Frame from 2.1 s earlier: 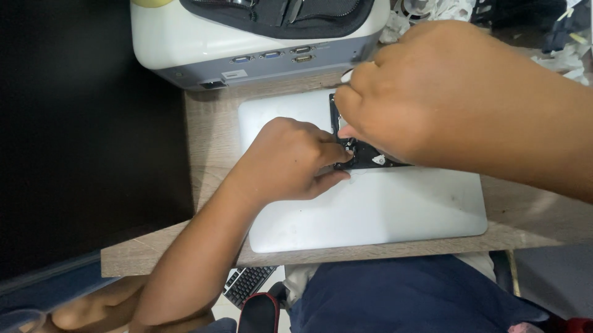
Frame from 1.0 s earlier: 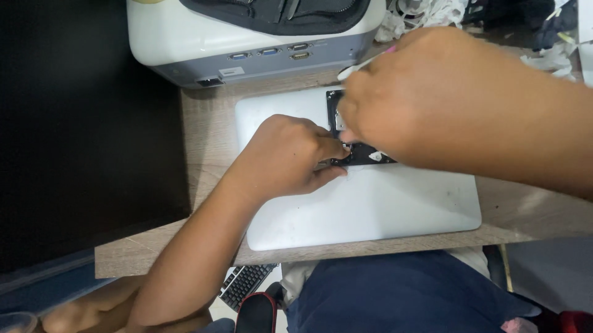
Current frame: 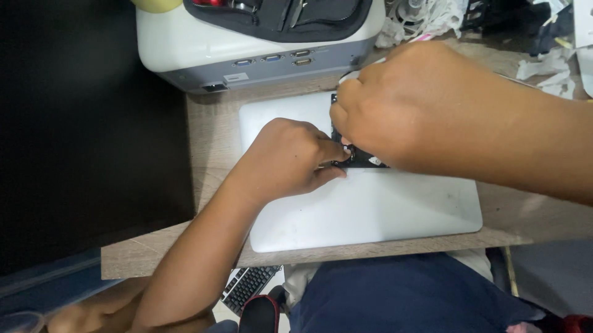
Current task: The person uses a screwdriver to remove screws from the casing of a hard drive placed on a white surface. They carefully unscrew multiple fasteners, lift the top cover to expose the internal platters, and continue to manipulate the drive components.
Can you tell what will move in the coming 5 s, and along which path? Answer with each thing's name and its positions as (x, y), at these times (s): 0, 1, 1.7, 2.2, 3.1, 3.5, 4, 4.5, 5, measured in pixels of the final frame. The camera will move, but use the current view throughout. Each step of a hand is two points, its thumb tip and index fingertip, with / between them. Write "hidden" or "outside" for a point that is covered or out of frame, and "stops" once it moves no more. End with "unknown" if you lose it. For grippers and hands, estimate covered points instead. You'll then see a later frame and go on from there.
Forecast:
black and red screwdriver: (348, 148) (405, 101) (397, 134) (396, 138) (405, 129) (395, 123) (377, 136) (373, 135) (354, 126)
left hand: (342, 173)/(335, 160) (306, 150)/(313, 148) (338, 136)/(325, 142) (348, 147)/(347, 138) (353, 148)/(354, 139) (351, 155)/(355, 139) (316, 169)/(360, 135) (321, 174)/(360, 140) (323, 187)/(340, 155)
right hand: (370, 116)/(376, 126) (412, 105)/(433, 86) (414, 140)/(422, 116) (409, 142)/(420, 122) (411, 142)/(422, 113) (399, 135)/(429, 104) (381, 149)/(393, 127) (374, 148)/(376, 127) (358, 145)/(348, 130)

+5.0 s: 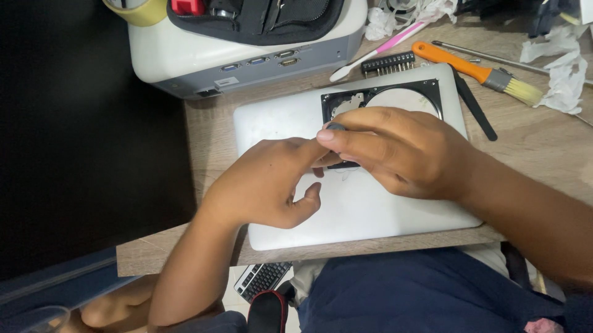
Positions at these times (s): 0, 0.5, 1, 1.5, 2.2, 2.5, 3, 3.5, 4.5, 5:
black and red screwdriver: (335, 130) (330, 134) (342, 159) (351, 148) (350, 151) (346, 165) (337, 167) (353, 164) (350, 151) (413, 233)
open hard drive: (382, 124) (382, 124) (382, 124) (382, 124) (382, 124) (382, 124) (382, 124) (382, 124) (385, 126) (415, 164)
left hand: (312, 190)/(329, 157) (316, 191)/(328, 158) (317, 186)/(336, 156) (305, 148)/(318, 134) (381, 313)/(382, 309) (368, 248)/(367, 234) (383, 252)/(380, 239) (382, 281)/(379, 246) (347, 176)/(348, 78) (387, 216)/(369, 128)
right hand: (343, 148)/(326, 135) (337, 152)/(324, 140) (340, 170)/(339, 142) (350, 167)/(357, 132) (351, 159)/(354, 132) (350, 150)/(342, 142) (339, 167)/(338, 159) (330, 187)/(349, 171) (353, 161)/(366, 146) (428, 245)/(387, 217)

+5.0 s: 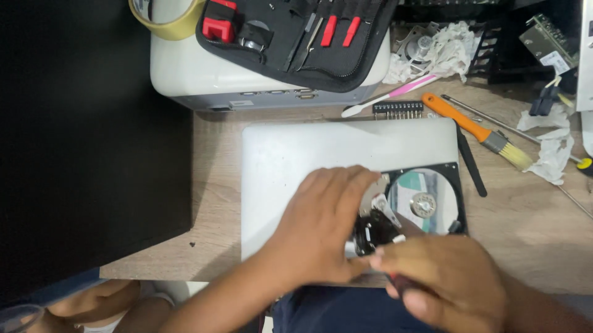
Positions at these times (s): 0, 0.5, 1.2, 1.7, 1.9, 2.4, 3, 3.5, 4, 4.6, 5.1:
black and red screwdriver: (402, 282) (421, 306) (419, 306) (407, 306) (415, 306) (509, 306) (488, 209) hidden hidden (479, 251) (459, 256)
open hard drive: (410, 208) (416, 220) (415, 222) (418, 219) (417, 220) (420, 221) (405, 211) (405, 212) (398, 198) stops
tiny screw: (311, 189) (311, 189) (311, 189) (311, 189) (311, 189) (311, 189) hidden hidden hidden hidden (382, 256)
left hand: (378, 258)/(374, 175) (387, 272)/(370, 199) (374, 300)/(348, 214) (380, 267)/(359, 194) (379, 269)/(361, 193) (392, 274)/(363, 194) (362, 265)/(336, 175) (298, 192)/(312, 184) (303, 186)/(297, 195) (359, 260)/(354, 265) (376, 261)/(381, 259)
right hand: (415, 296)/(380, 262) (434, 326)/(398, 283) (428, 325)/(402, 285) (408, 322)/(390, 281) (418, 322)/(400, 280) (503, 304)/(491, 303) (463, 211)/(471, 175) (427, 269)/(438, 152) (419, 259)/(428, 147) (500, 264)/(516, 233) (485, 268)/(500, 247)

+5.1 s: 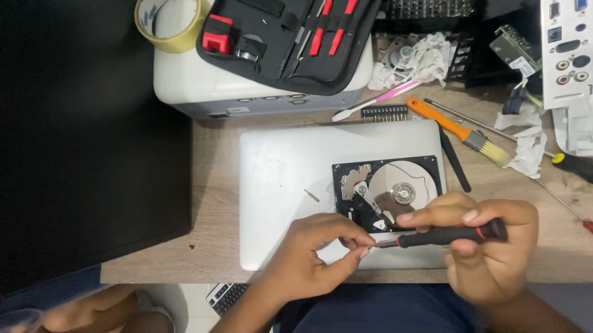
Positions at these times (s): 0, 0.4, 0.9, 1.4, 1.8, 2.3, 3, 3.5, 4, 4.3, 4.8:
black and red screwdriver: (440, 237) (431, 218) (395, 158) (391, 158) (389, 156) (388, 154) (388, 157) (389, 159) (388, 163) (386, 162) (393, 158)
tiny screw: (372, 245) (364, 225) hidden hidden hidden hidden hidden hidden hidden hidden hidden
left hand: (367, 248)/(371, 245) (361, 230)/(367, 224) (356, 174)/(366, 164) (343, 189)/(372, 157) (342, 188)/(371, 155) (342, 192)/(372, 157) (340, 191)/(369, 162) (342, 190)/(367, 162) (344, 192)/(369, 168) (344, 191)/(366, 165) (351, 187)/(369, 162)
right hand: (462, 245)/(476, 227) (433, 229)/(450, 204) (389, 169)/(392, 136) (386, 168)/(384, 135) (382, 168)/(379, 136) (380, 166)/(379, 133) (380, 169)/(382, 139) (383, 172)/(383, 143) (386, 175)/(379, 145) (383, 172)/(384, 151) (388, 173)/(390, 144)

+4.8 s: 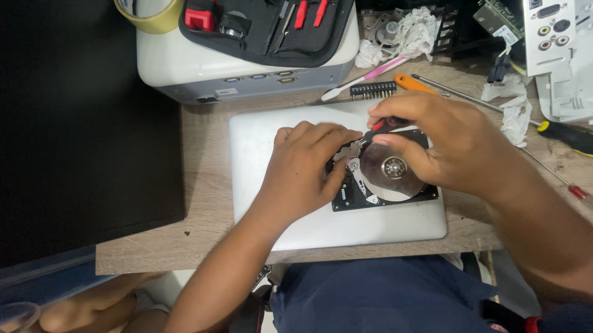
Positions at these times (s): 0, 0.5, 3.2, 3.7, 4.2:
black and red screwdriver: (382, 127) (378, 120) (356, 165) (356, 164) (355, 170)
left hand: (343, 162)/(359, 135) (328, 147)/(334, 132) unknown
right hand: (377, 142)/(378, 112) (370, 145)/(364, 141) (345, 223)/(352, 180) (343, 214)/(347, 176) (339, 205)/(343, 172)

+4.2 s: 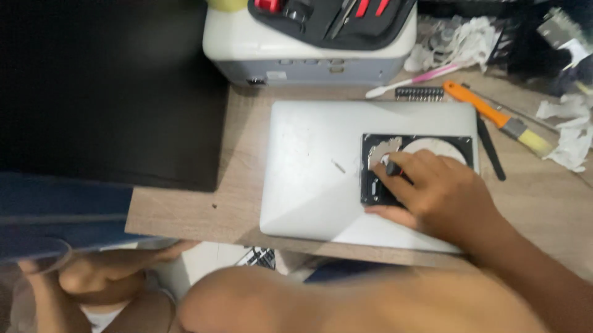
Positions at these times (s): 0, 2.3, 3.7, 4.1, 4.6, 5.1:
black and red screwdriver: (394, 168) hidden (418, 137) (416, 139) (413, 143) (395, 154)

